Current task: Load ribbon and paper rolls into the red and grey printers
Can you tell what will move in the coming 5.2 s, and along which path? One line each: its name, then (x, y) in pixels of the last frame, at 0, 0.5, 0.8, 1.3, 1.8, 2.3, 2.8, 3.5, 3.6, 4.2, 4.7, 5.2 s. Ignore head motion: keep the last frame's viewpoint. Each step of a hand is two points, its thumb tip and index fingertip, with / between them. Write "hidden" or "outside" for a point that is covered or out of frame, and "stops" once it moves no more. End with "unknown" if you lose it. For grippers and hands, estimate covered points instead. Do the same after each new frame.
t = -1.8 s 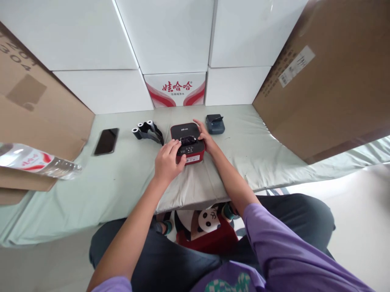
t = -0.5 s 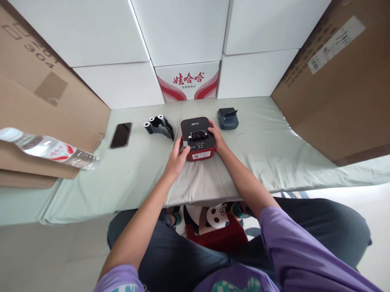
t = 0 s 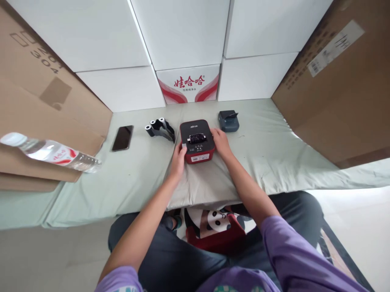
red and black printer: (197, 141) (195, 113) (194, 111) (195, 115) stops
small grey printer: (229, 122) (229, 122) (229, 122) (229, 122) (228, 121) (209, 145) (205, 148) stops
left hand: (186, 146)/(187, 141) (185, 120)/(188, 117) (184, 115)/(186, 109) (186, 124)/(180, 121) (195, 139)/(192, 133) (195, 151)/(200, 140) (191, 156)/(197, 144) (192, 156)/(198, 146) (193, 156)/(199, 148) (189, 156)/(195, 144) stops
right hand: (210, 130)/(207, 134) (195, 118)/(203, 102) (195, 115)/(201, 105) (211, 120)/(225, 106) (220, 130)/(237, 116) (201, 152)/(215, 144) (197, 158)/(210, 150) (197, 157)/(209, 149) (197, 157)/(209, 149) (195, 158)/(214, 139) (194, 157)/(208, 142) (195, 158)/(208, 143)

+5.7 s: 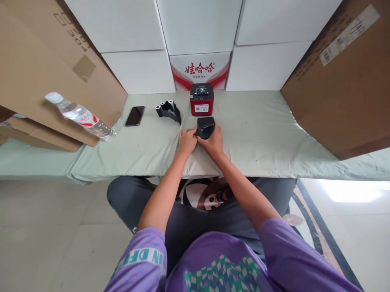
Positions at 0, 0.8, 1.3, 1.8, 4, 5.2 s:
left hand: (192, 135)/(198, 127) (193, 134)/(198, 125) (193, 135)/(197, 125) (196, 136)/(201, 121) (201, 127)/(204, 121) (194, 124)/(199, 115)
right hand: (197, 136)/(211, 123) (197, 136)/(210, 123) (207, 128)/(204, 125) (206, 127)/(204, 127) (204, 132)/(213, 110) (209, 129)/(209, 113)

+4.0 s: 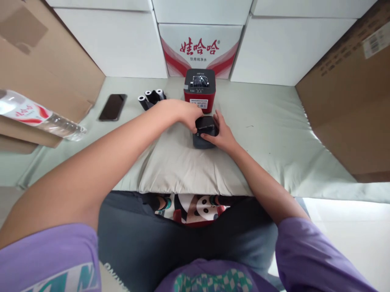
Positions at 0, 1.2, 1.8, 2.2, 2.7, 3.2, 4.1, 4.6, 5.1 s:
left hand: (196, 130)/(200, 121) (188, 125)/(194, 112) (186, 135)/(193, 118) (188, 138)/(192, 115) (187, 140)/(192, 116) (187, 140)/(192, 116) (188, 139)/(195, 130) (190, 140)/(197, 137) unknown
right hand: (199, 137)/(213, 108) (206, 134)/(207, 111) (214, 128)/(209, 117) (216, 127)/(207, 120) (211, 131)/(207, 124) (206, 134)/(200, 122) (195, 149)/(216, 109) stops

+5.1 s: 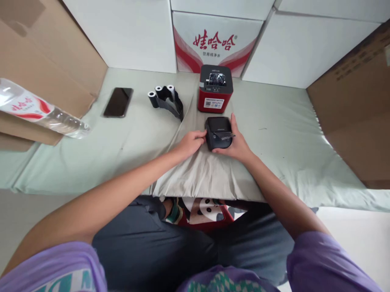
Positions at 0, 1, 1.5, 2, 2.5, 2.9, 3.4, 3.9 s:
right hand: (213, 154)/(233, 111) (212, 154)/(233, 110) (215, 153)/(235, 110) (219, 150)/(234, 112) (220, 147)/(236, 110) (221, 144)/(225, 115) (231, 131)/(226, 129) (229, 128)/(227, 129)

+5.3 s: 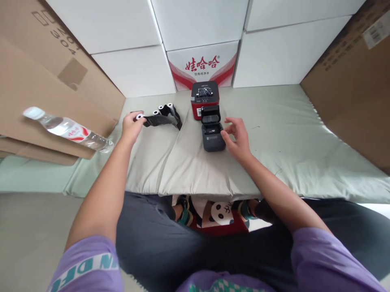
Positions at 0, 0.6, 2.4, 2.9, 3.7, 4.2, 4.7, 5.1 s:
paper roll with grey tail: (142, 119) (150, 124) stops
paper roll with black tail: (157, 116) (157, 116) (169, 111) (195, 122) (213, 126) stops
left hand: (145, 119)/(144, 113) (146, 125)/(146, 116) (168, 102)/(173, 109) (200, 128)/(200, 117) (212, 126)/(214, 123) (213, 126)/(212, 122) (207, 123)/(209, 125) (203, 123)/(202, 111)

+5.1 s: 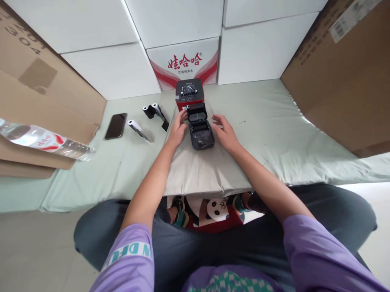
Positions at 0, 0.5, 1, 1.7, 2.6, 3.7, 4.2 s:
red and black printer: (190, 94) (190, 94) (190, 94) (190, 94) (190, 94) (195, 95) (197, 128)
small grey printer: (200, 132) (201, 134) (202, 134) (202, 135) (229, 108) (229, 102) (229, 102)
left hand: (190, 121)/(188, 109) (191, 121)/(196, 116) (198, 126)/(199, 119) (197, 129)/(200, 118) (187, 122)/(191, 115) (190, 98)/(182, 89) (194, 136)/(184, 123)
right hand: (210, 124)/(210, 116) (210, 134)/(207, 120) (210, 126)/(205, 118) (205, 124)/(203, 117) (221, 117)/(243, 99) (191, 112)/(206, 96) (199, 148)/(212, 130)

